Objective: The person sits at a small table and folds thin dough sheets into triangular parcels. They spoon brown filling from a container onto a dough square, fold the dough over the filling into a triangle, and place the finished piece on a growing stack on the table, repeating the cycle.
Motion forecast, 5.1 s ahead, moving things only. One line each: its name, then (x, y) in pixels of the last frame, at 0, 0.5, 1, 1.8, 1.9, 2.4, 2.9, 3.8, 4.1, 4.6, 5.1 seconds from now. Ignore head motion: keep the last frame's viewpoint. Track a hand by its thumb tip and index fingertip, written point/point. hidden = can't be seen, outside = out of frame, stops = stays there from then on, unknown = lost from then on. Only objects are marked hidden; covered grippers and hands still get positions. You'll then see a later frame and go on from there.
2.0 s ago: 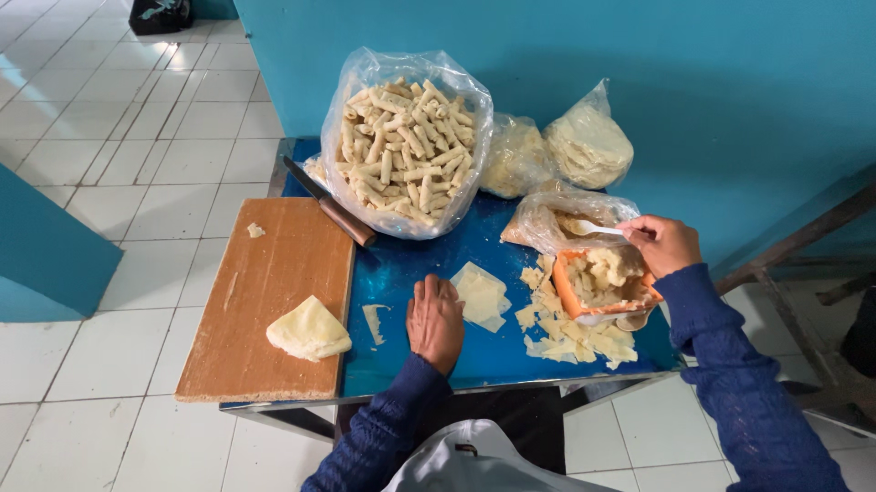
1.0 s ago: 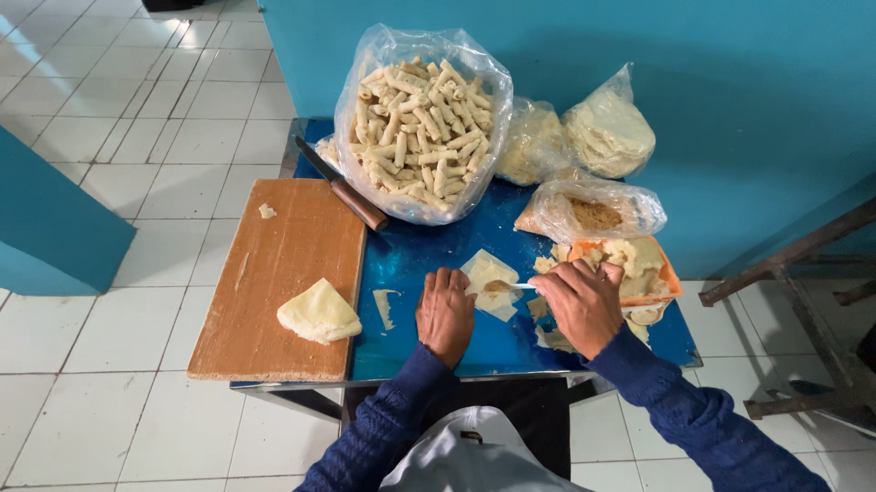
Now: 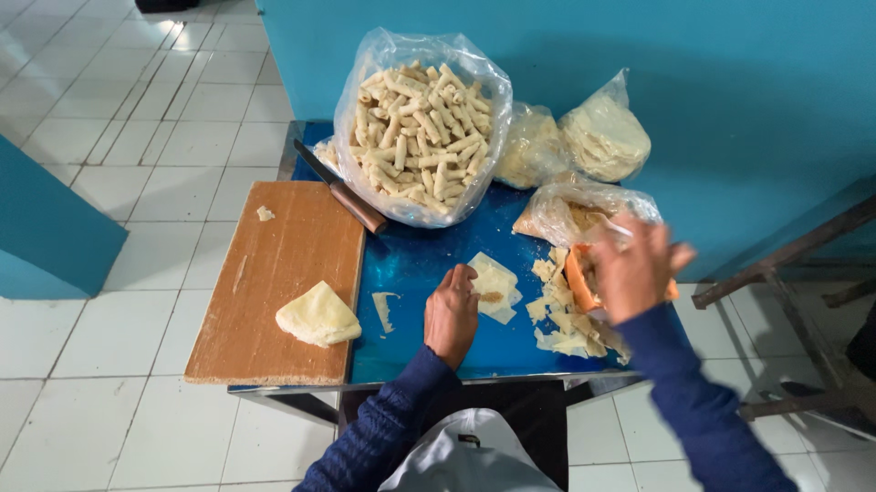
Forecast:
left hand: (473, 295)/(472, 276) (474, 299)/(473, 278) (488, 310)/(482, 285) (487, 300)/(485, 295) (485, 297)/(484, 293) (486, 294)/(485, 292) (483, 286)/(484, 286) (488, 292)/(482, 287) (484, 282)/(481, 285) stops
right hand: (603, 251)/(601, 235) (514, 293)/(522, 290) (517, 307)/(509, 293) (503, 302)/(507, 290) (501, 291)/(506, 285) (502, 308)/(499, 295) (500, 297)/(500, 289) (504, 290)/(495, 282) (513, 296)/(501, 277) (493, 284)/(498, 278) (494, 289)/(494, 280)

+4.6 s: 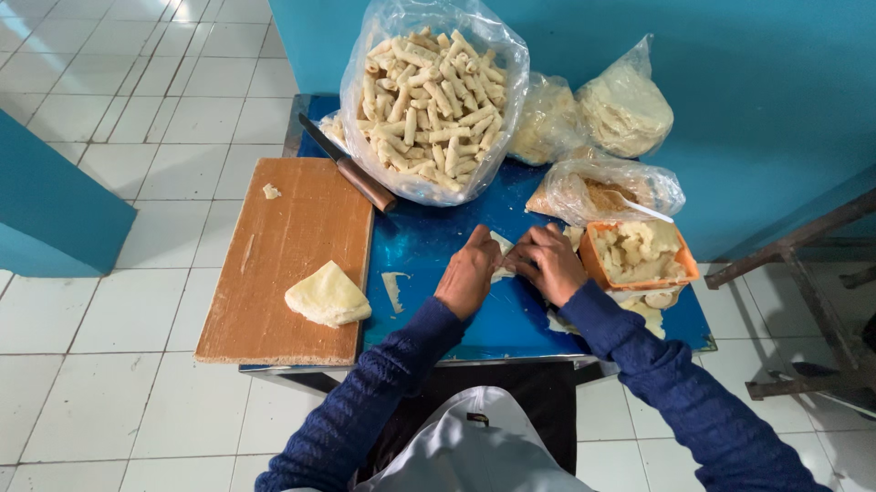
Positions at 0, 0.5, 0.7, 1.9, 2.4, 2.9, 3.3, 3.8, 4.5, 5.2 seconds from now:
white plastic spoon: (646, 210) (646, 210) (646, 210) (646, 210) (646, 210) (646, 210) (638, 207) (629, 202) (636, 205) (515, 320)
thin dough wrapper: (502, 262) (502, 262) (500, 262) (507, 257) (496, 245) (528, 210) (488, 232) (440, 259) stops
thin dough wrapper: hidden hidden hidden (486, 260) (486, 260) (486, 260) (486, 260) (523, 276) (491, 312) (491, 312)
left hand: (495, 260)/(496, 260) (493, 260)/(495, 259) (493, 275)/(495, 257) (497, 316)/(496, 281) (505, 321)/(499, 276) (479, 285)/(477, 268) (480, 254)/(469, 239) (514, 270)/(506, 269) (465, 314)/(460, 287) (468, 320)/(456, 283)
right hand: (506, 264)/(510, 257) (507, 270)/(507, 260) (506, 262)/(507, 256) (525, 277)/(498, 252) (505, 246)/(482, 214) (529, 210)/(515, 179) (608, 138)/(603, 151) (628, 183)/(622, 188) (636, 201)/(633, 194) (523, 326)/(519, 320)

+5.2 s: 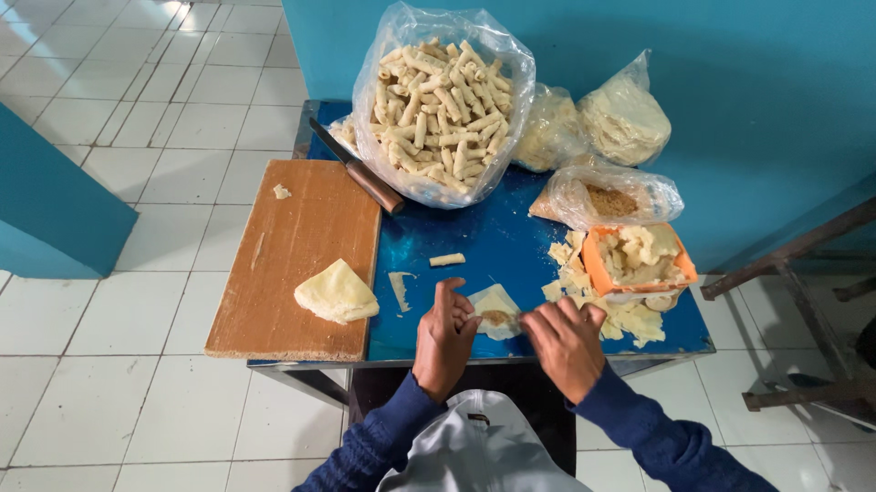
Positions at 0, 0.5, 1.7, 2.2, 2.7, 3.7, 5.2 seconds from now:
white plastic spoon: (520, 318) (564, 284) (630, 211) stops
left hand: (474, 319)/(463, 282) (483, 317)/(474, 284) (481, 331)/(485, 309) (482, 324)/(485, 317) (486, 329)/(487, 317) (481, 329)/(487, 311) (471, 311)/(468, 295)
right hand: (527, 325)/(524, 319) (582, 296)/(577, 291) (531, 323)/(533, 321) (529, 326)/(531, 321) (518, 335)/(511, 312) (502, 328)/(500, 311) (532, 324)/(527, 309)

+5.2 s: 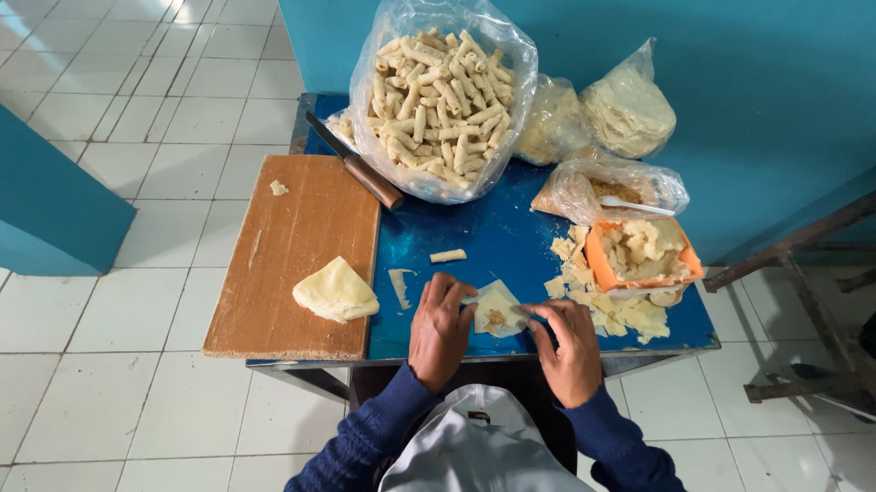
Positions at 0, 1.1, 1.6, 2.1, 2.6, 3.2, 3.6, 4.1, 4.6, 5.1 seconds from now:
thin dough wrapper: (497, 310) (496, 314) (500, 310) (498, 311) (499, 308) (501, 306) (510, 317) (516, 332) stops
left hand: (472, 308)/(470, 293) (488, 327)/(485, 305) (491, 319)/(490, 312) (488, 314)/(489, 308) (488, 304)/(488, 303) (471, 309)/(480, 292) (468, 313)/(476, 302) (513, 345)/(506, 328) (512, 339)/(511, 334) (513, 332)/(510, 323)
right hand: (535, 322)/(530, 306) (514, 336)/(512, 314) (513, 311)/(513, 307) (508, 320)/(502, 309) (510, 316)/(505, 309) (525, 325)/(515, 314) (535, 332)/(523, 324) (529, 346)/(525, 331) (527, 334)/(530, 331) (524, 337)/(524, 329)

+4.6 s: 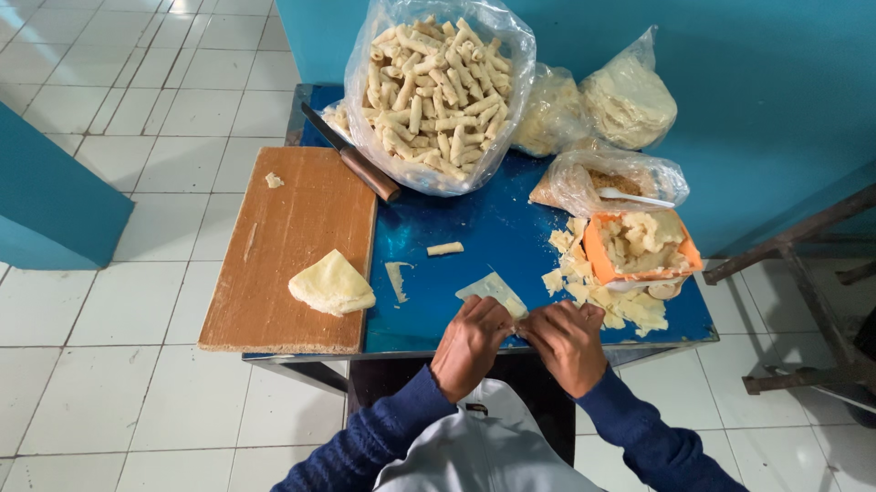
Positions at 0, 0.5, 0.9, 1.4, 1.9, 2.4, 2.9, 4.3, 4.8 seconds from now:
thin dough wrapper: (516, 325) (513, 321) (509, 318) (509, 314) (510, 308) (503, 296) (515, 291) (538, 305) (544, 314)
left hand: (509, 332)/(508, 327) (510, 325)/(507, 316) (512, 328)/(511, 314) (506, 323)/(507, 304) (503, 309)/(505, 298) (483, 306)/(484, 287) (509, 309)/(509, 277) (540, 312)/(535, 298) (541, 324)/(539, 306)
right hand: (524, 327)/(527, 324) (521, 330)/(521, 322) (522, 321)/(523, 311) (522, 314)/(524, 307) (528, 310)/(521, 300) (527, 307)/(519, 294) (533, 296)/(533, 281) (552, 317)/(559, 307) (553, 321)/(557, 307)

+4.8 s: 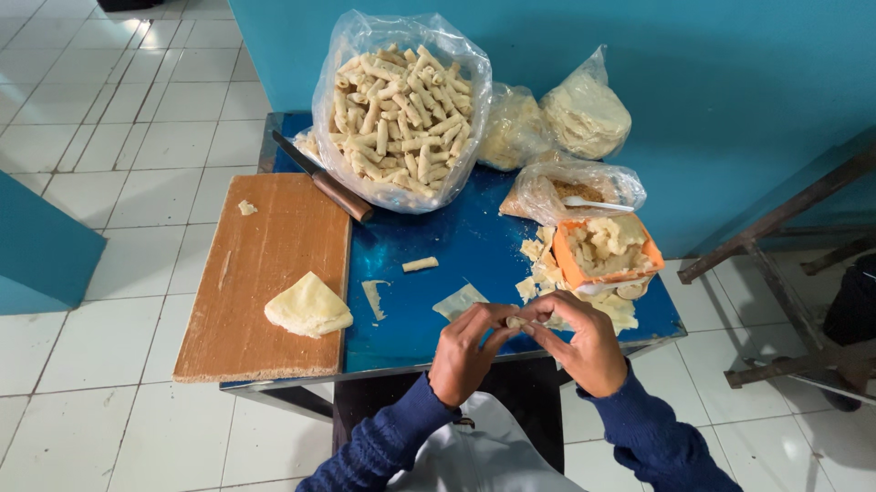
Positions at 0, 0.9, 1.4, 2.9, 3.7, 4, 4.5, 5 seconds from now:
white plastic spoon: (598, 205) (598, 205) (598, 205) (585, 202) (584, 193) (582, 193) (588, 189) (521, 271)
left hand: (514, 331)/(511, 314) (502, 330)/(499, 320) (505, 337)/(503, 326) (451, 309)/(442, 303) (450, 306)/(443, 290) (440, 304)/(433, 291) (433, 313)/(424, 290) (441, 322)/(427, 292)
right hand: (526, 327)/(529, 313) (522, 339)/(518, 319) (519, 339)/(521, 327) (574, 203)/(565, 193) (579, 184)/(575, 188) (579, 181)/(573, 180) (593, 176)/(586, 179) (533, 271)/(523, 264)

